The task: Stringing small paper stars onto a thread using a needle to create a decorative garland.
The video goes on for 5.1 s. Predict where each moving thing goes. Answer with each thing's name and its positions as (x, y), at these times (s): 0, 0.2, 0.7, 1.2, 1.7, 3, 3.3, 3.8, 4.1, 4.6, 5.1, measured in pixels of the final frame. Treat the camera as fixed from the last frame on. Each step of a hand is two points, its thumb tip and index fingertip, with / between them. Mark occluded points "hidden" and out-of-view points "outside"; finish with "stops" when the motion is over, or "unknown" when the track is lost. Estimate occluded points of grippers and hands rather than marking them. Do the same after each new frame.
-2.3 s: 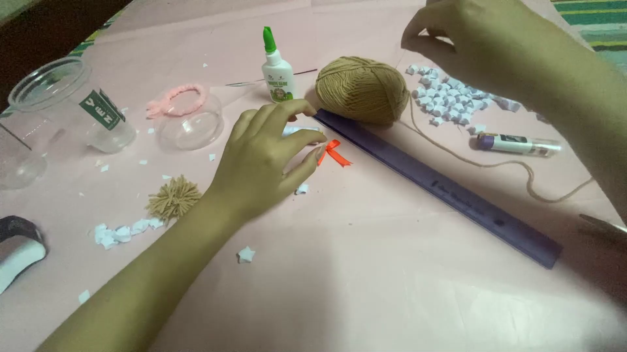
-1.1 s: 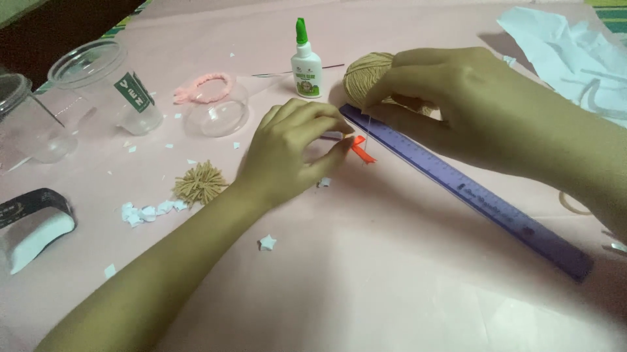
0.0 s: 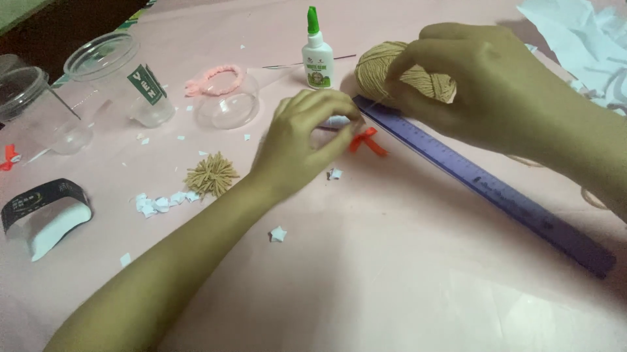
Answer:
threaded sewing needle: (377, 102) (379, 106) (382, 117) (385, 127) (371, 116) (371, 122) (374, 118) (373, 113) (373, 111) (375, 106) (370, 109)
left hand: (358, 128)/(355, 122) (355, 124)/(355, 121) (358, 128)/(357, 125) (355, 118)/(350, 83) (345, 135)/(350, 112) (349, 130)/(349, 114) (345, 130)/(350, 111) (342, 127)/(351, 103) (342, 125)/(351, 101) (343, 120)/(348, 97) (339, 116)/(348, 96)
right hand: (393, 92)/(393, 86) (375, 128)/(372, 60) (368, 130)/(362, 123) (384, 104)/(385, 102) (387, 115)/(385, 117) (380, 126)/(388, 127) (385, 120)/(386, 120) (388, 119)/(391, 119) (387, 119)/(392, 118) (390, 113)/(393, 114) (386, 113)/(385, 109)

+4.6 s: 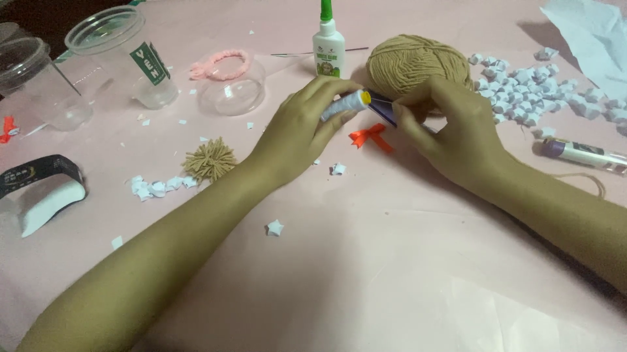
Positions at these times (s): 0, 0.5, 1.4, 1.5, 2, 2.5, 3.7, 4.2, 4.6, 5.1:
threaded sewing needle: (386, 101) (380, 103) (376, 106) (377, 107) (371, 110) stops
left hand: (351, 113)/(358, 90) (348, 109)/(359, 88) (344, 118)/(354, 95) (342, 120)/(354, 95) (346, 121)/(351, 95) (339, 91)/(340, 70) (334, 84)/(345, 84) (333, 84)/(344, 83) (334, 83)/(339, 77) (341, 92)/(342, 77)
right hand: (401, 109)/(404, 110) (397, 109)/(396, 105) (393, 115)/(389, 113) (394, 115)/(389, 113) (390, 116)/(386, 116) (393, 116)/(392, 112) (394, 125)/(395, 123) stops

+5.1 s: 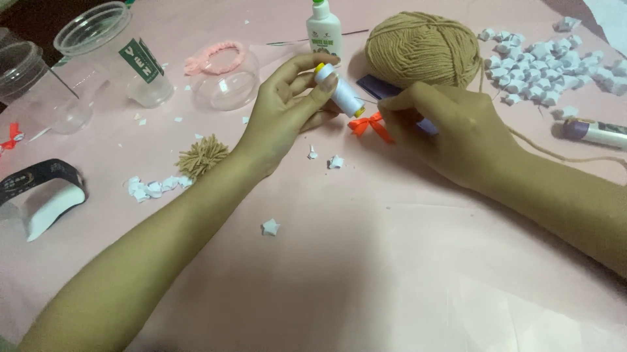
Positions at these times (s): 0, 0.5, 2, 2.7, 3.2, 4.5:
white thread spool with yellow core: (339, 91) (340, 88) (341, 90) (316, 86) (322, 81) (287, 47)
left hand: (333, 79)/(336, 64) (332, 78)/(329, 67) (335, 81)/(330, 70) (326, 90)/(326, 60) (336, 99)/(334, 80) (295, 69)/(284, 41)

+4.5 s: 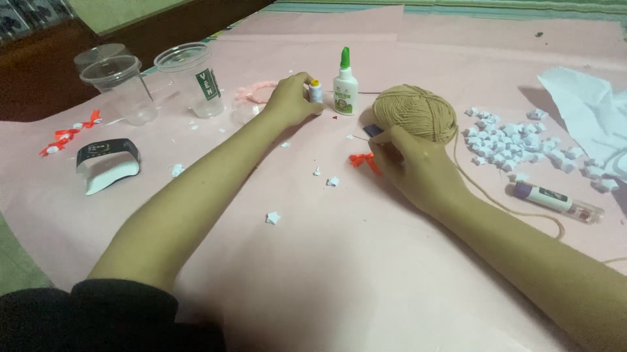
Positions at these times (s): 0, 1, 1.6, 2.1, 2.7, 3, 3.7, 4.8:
threaded sewing needle: (362, 139) (358, 147) (356, 149) (349, 157) (340, 168) (328, 159) hidden hidden
small white paper star: (333, 181) (333, 181) (333, 181) (333, 181) (333, 181) (333, 181) (303, 168) (303, 158)
left hand: (319, 110)/(315, 90) (226, 235)/(228, 202) (226, 233)/(231, 218) (234, 236)/(239, 217) (292, 217)/(293, 202) (323, 216)/(319, 204) (306, 171)/(301, 162) (302, 160)/(304, 150)
right hand: (385, 155)/(383, 151) (374, 165)/(375, 152) (371, 163)/(376, 152) (374, 165)/(371, 161) (355, 169)/(356, 169) (345, 160)/(340, 164) (336, 152)/(336, 161) (434, 94)/(437, 69)

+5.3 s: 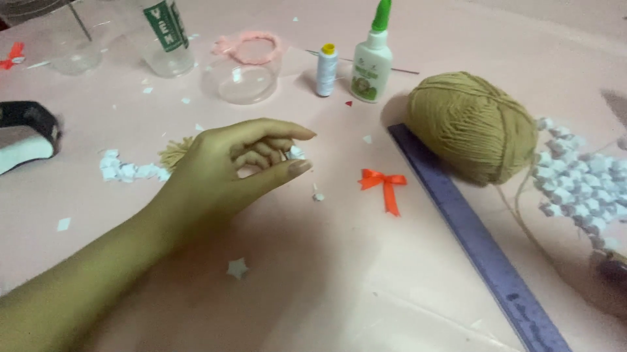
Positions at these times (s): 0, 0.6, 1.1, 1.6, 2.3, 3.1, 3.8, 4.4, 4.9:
threaded sewing needle: hidden hidden hidden (362, 119) (330, 181) stops
small white paper star: (296, 154) outside (462, 321) (296, 185) (286, 199) (289, 199) (288, 193) (290, 197) (291, 197)
left hand: (302, 168)/(308, 139) (563, 314)/(585, 287) (367, 304)/(392, 278) (301, 198)/(312, 181) (302, 202)/(303, 185) (302, 202)/(308, 183) (298, 194)/(316, 160) (301, 198)/(311, 184) (300, 196)/(309, 185)

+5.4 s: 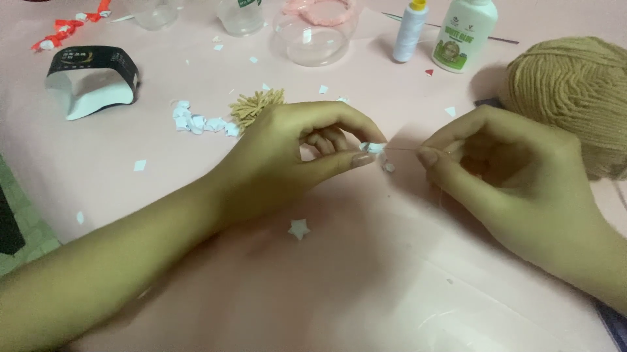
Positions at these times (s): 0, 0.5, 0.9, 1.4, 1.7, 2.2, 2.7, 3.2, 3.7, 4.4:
threaded sewing needle: (404, 149) (403, 149) (404, 149) (404, 149) (404, 148) (404, 149) (401, 147) (399, 155) (398, 159) (395, 168)
left hand: (367, 159)/(376, 148) (367, 156)/(376, 148) (367, 157)/(376, 148) (369, 157)/(386, 142) (375, 161)/(390, 141) (371, 164)/(379, 151) (374, 166)/(392, 148) (373, 169)/(391, 150) (373, 172)/(390, 156) (376, 173)/(372, 154)
right hand: (425, 158)/(428, 158) (425, 159)/(428, 157) (425, 158)/(429, 161) (424, 159)/(429, 160) (426, 158)/(432, 158) (429, 158)/(424, 156) (429, 154)/(422, 148) (423, 156)/(417, 164) (418, 161)/(415, 162) (413, 178)/(415, 179)

